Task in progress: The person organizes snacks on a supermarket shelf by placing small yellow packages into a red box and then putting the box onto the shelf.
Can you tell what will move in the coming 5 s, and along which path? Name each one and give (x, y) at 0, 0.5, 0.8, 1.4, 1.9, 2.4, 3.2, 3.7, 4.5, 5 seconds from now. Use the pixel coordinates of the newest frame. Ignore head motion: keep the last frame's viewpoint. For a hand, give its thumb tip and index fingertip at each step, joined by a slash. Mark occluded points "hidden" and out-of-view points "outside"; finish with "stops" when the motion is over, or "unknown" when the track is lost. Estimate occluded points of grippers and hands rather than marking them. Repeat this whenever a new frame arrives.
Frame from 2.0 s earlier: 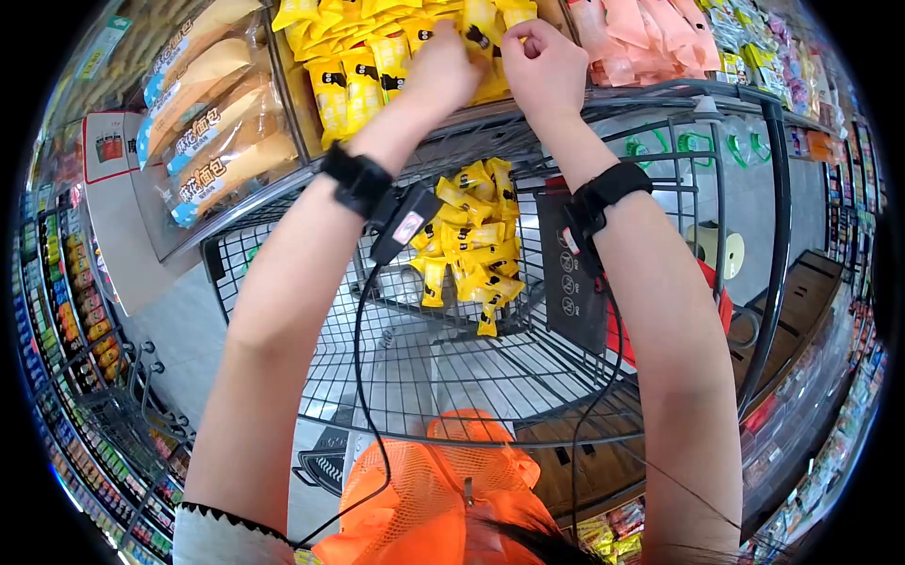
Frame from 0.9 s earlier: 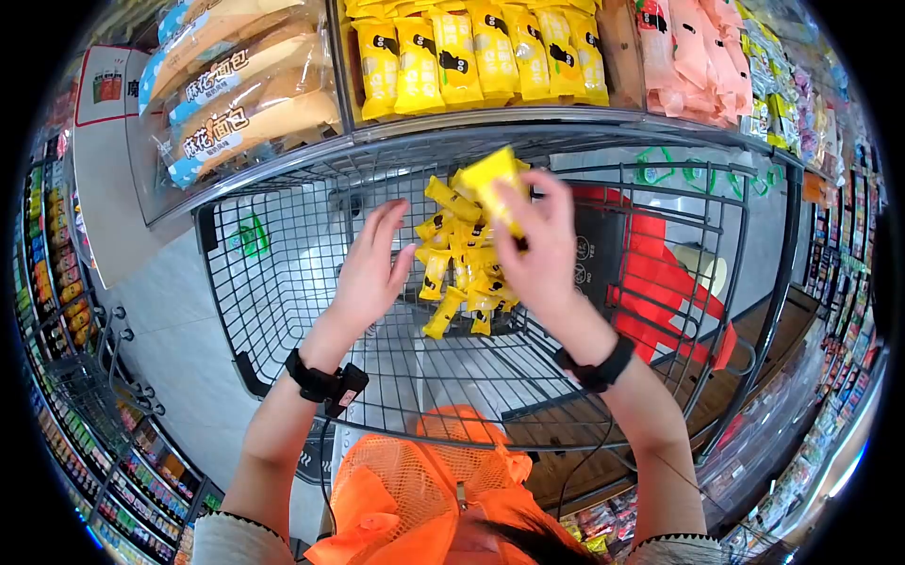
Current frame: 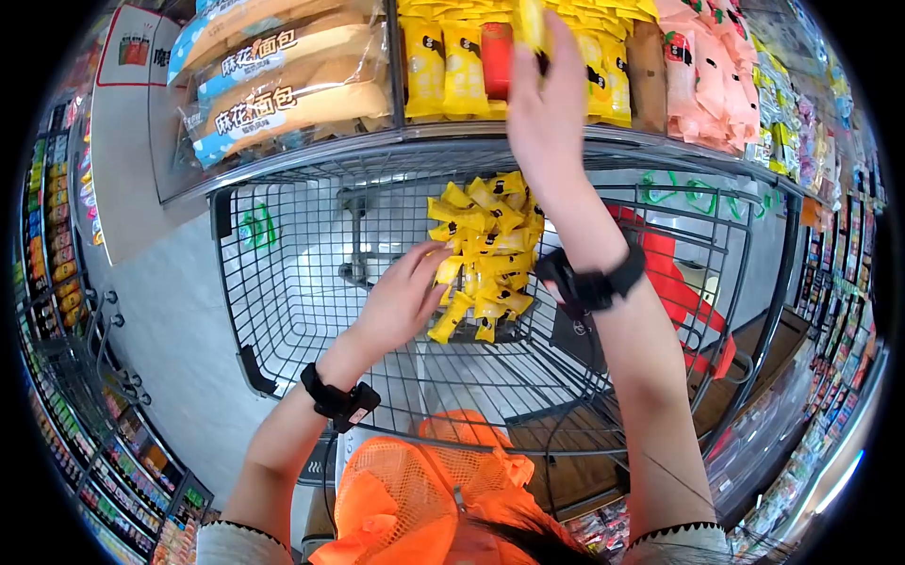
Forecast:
yellow snack packet: (530, 23) (492, 200) hidden hidden hidden hidden hidden hidden hidden hidden
bunch of yellow snack packets: (554, 69) (554, 69) (565, 55) (538, 132) (552, 236) hidden hidden hidden hidden hidden
pair of yellow snack packets: (607, 78) (607, 78) (607, 78) (607, 78) (607, 78) (607, 78) (590, 56) (621, 176) hidden hidden
yellow snack packet: (464, 69) (464, 69) (464, 69) (464, 69) (464, 69) (464, 69) (464, 69) (464, 69) (464, 69) (509, 55)
left hand: (440, 285)/(447, 250) (436, 274)/(445, 240) (461, 283)/(474, 250) (451, 278)/(457, 234) (444, 244)/(457, 233) (419, 228)/(416, 200) (426, 245)/(426, 214) (412, 238)/(418, 214) (494, 161)/(508, 153) (500, 75)/(476, 24)
right hand: (514, 61)/(552, 25) (506, 251)/(503, 209) (536, 86)/(569, 60) (519, 174)/(580, 119) (550, 255)/(565, 224) (608, 164)/(630, 125) (598, 89)/(625, 77) (589, 196)/(615, 172) (600, 233)/(617, 202) (595, 80)/(600, 77)

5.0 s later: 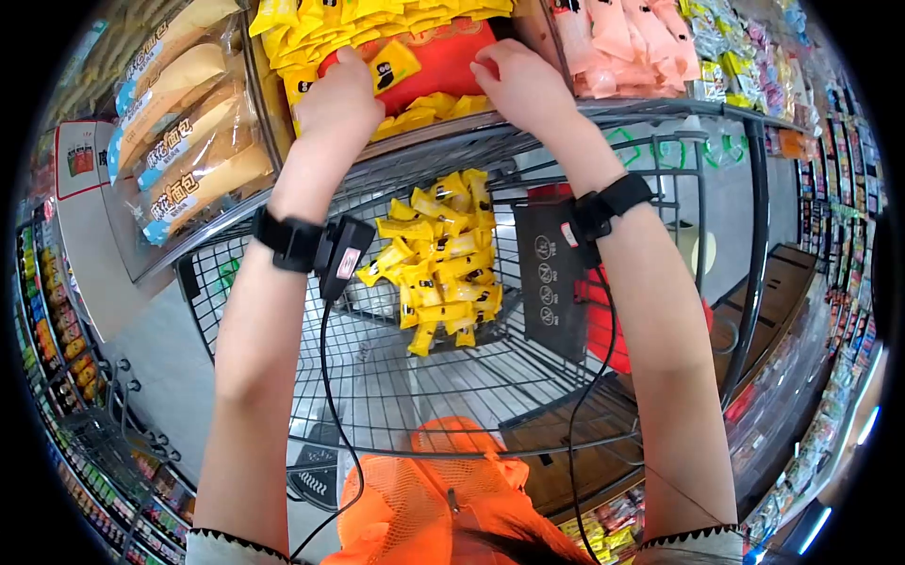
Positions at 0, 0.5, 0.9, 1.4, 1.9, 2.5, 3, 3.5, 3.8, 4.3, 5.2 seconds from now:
yellow snack packet: (300, 88) (300, 88) (341, 110) (411, 155) hidden hidden hidden hidden hidden hidden hidden
bunch of yellow snack packets: hidden hidden hidden outside outside outside outside (484, 1) (475, 96) (422, 314) (430, 339)
left hand: (376, 93)/(340, 53) (452, 275)/(463, 246) (306, 124)/(327, 114) (427, 233)/(414, 175) (484, 69)/(501, 40) outside outside (415, 26)/outside (432, 98)/(455, 65) (405, 351)/(419, 343) (419, 345)/(423, 332)
right hand: (476, 64)/(485, 58) (472, 64)/(482, 71) (475, 67)/(487, 73) (488, 55)/(495, 63) (507, 40)/(514, 53) (504, 44)/(513, 54) (502, 43)/(512, 57) (537, 10)/(505, 4) (555, 69)/(547, 36) (461, 276)/(473, 251) (418, 360)/(415, 312)

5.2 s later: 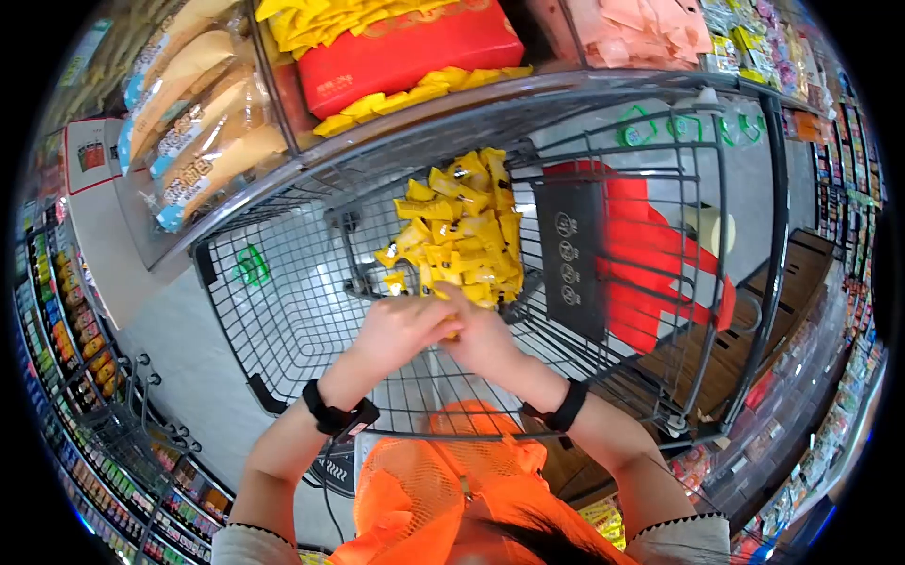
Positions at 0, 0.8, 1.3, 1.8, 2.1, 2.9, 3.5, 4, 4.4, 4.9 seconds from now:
yellow snack packet: hidden outside (455, 198) hidden hidden hidden hidden hidden hidden hidden
bunch of yellow snack packets: hidden outside outside outside outside (360, 47) (443, 265) (440, 262) (445, 263) hidden
left hand: (439, 323)/(443, 308) (387, 6)/outside (442, 276)/(470, 258) (426, 211)/(440, 171) (309, 5)/outside (347, 97)/(373, 61) (429, 279)/(448, 250) (416, 277)/(422, 248) (399, 261)/(401, 236) (395, 262)/(396, 227)
right hand: (438, 338)/(434, 289) (480, 34)/(493, 41) (475, 43)/(485, 48) (494, 25)/(500, 33) (491, 31)/(502, 41) (506, 24)/(511, 36) (440, 211)/(433, 212) (452, 224)/(473, 224) (479, 226)/(491, 217) (499, 228)/(523, 208)

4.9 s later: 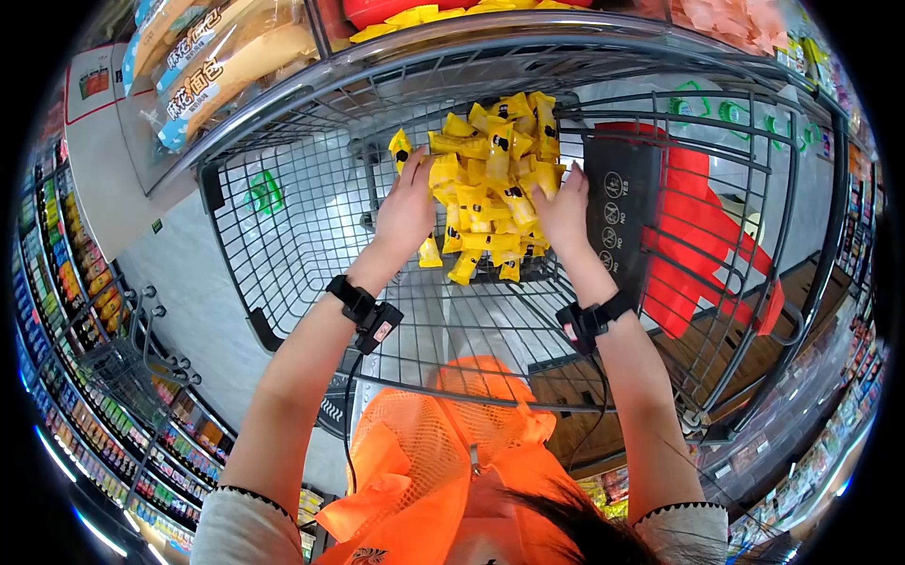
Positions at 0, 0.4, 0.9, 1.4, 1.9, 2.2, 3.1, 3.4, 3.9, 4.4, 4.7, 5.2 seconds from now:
bunch of yellow snack packets: hidden hidden hidden hidden hidden hidden outside outside hidden (544, 118) (483, 201) (472, 207)
left hand: (425, 196)/(431, 158) (439, 132)/(403, 99) (377, 124)/(368, 114) (459, 189)/(455, 184) (551, 266)/(546, 267) (543, 257)/(547, 261) outside outside unknown
right hand: (544, 176)/(572, 159) (414, 276)/(398, 289) (393, 282)/(387, 298) (532, 129)/(518, 131) (514, 115)/(517, 111) (547, 102)/(533, 100) outside outside outside (560, 33)/(567, 11) (529, 165)/(529, 107) (491, 201)/(508, 184)

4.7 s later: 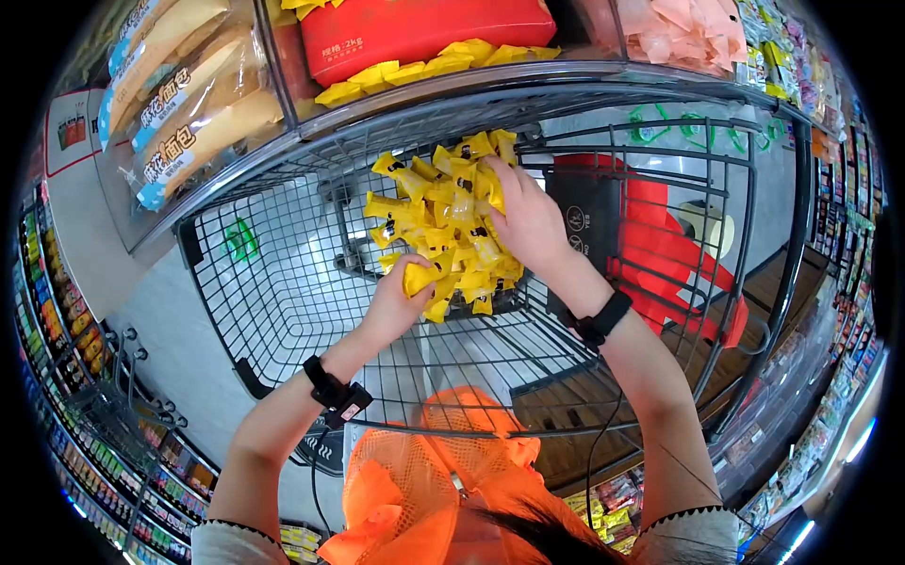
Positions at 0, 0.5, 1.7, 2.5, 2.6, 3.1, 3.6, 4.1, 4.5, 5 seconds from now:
bunch of yellow snack packets: (450, 247) (439, 253) (454, 224) hidden hidden hidden hidden hidden hidden hidden
bunch of yellow snack packets: (361, 82) (361, 82) (361, 82) (400, 80) (401, 79) (406, 78) outside outside stops
bunch of yellow snack packets: (461, 56) (461, 56) (461, 56) (459, 59) (456, 58) (458, 60) (446, 66) (422, 59) hidden hidden
yellow snack packet: hidden hidden hidden hidden hidden hidden hidden hidden (436, 72) (409, 79)
yellow snack packet: hidden hidden hidden hidden hidden hidden hidden hidden (535, 50) (502, 62)
left hand: (430, 286)/(426, 265) (413, 251)/(412, 227) (421, 243)/(429, 212) (365, 98)/(415, 57) (392, 100)/(448, 63) (389, 89)/(411, 73) outside (364, 40)/(408, 9) (415, 54)/(463, 45) (401, 70)/(431, 69)
right hand: (491, 211)/(488, 156) (458, 247)/(473, 228) (506, 192)/(503, 153) (486, 66)/(491, 57) (476, 76)/(487, 63) (486, 45)/(490, 27) (472, 32)/(464, 30) (467, 40)/(468, 33) unknown

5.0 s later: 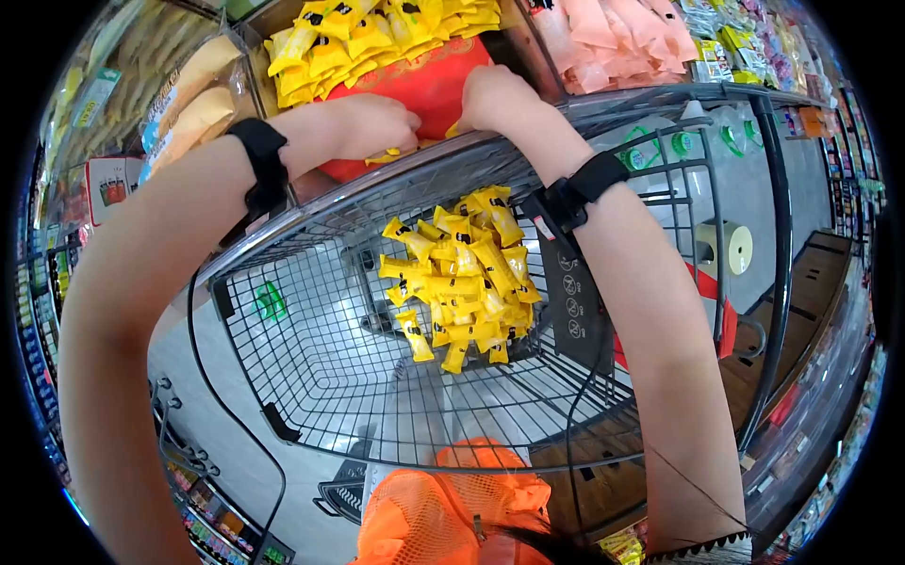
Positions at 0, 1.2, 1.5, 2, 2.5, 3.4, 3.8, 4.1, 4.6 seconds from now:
yellow snack packet: (385, 155) (229, 78) (339, 347) (427, 318) hidden hidden hidden hidden hidden
yellow snack packet: (455, 129) (443, 64) (530, 222) (513, 272) (499, 254) hidden hidden hidden hidden
yellow snack packet: (414, 336) (414, 336) (414, 336) (418, 334) (421, 333) (451, 272) hidden hidden hidden
bunch of yellow snack packets: hidden hidden hidden hidden hidden hidden (286, 26) (319, 11) (420, 142)
left hand: (378, 148)/(403, 143) (247, 69)/(249, 53) (342, 307)/(330, 307) (422, 322)/(424, 301) (451, 324)/(425, 302) (449, 300)/(442, 278) (366, 125)/(375, 84) (329, 54)/(348, 19) (381, 225)/(407, 203)
right hand: (463, 122)/(477, 103) (487, 36)/(482, 33) (580, 142)/(548, 151) (502, 256)/(531, 220) (496, 278)/(514, 236) (484, 225)/(488, 184) (444, 75)/(460, 80) (454, 71)/(469, 79) (455, 69)/(467, 80)

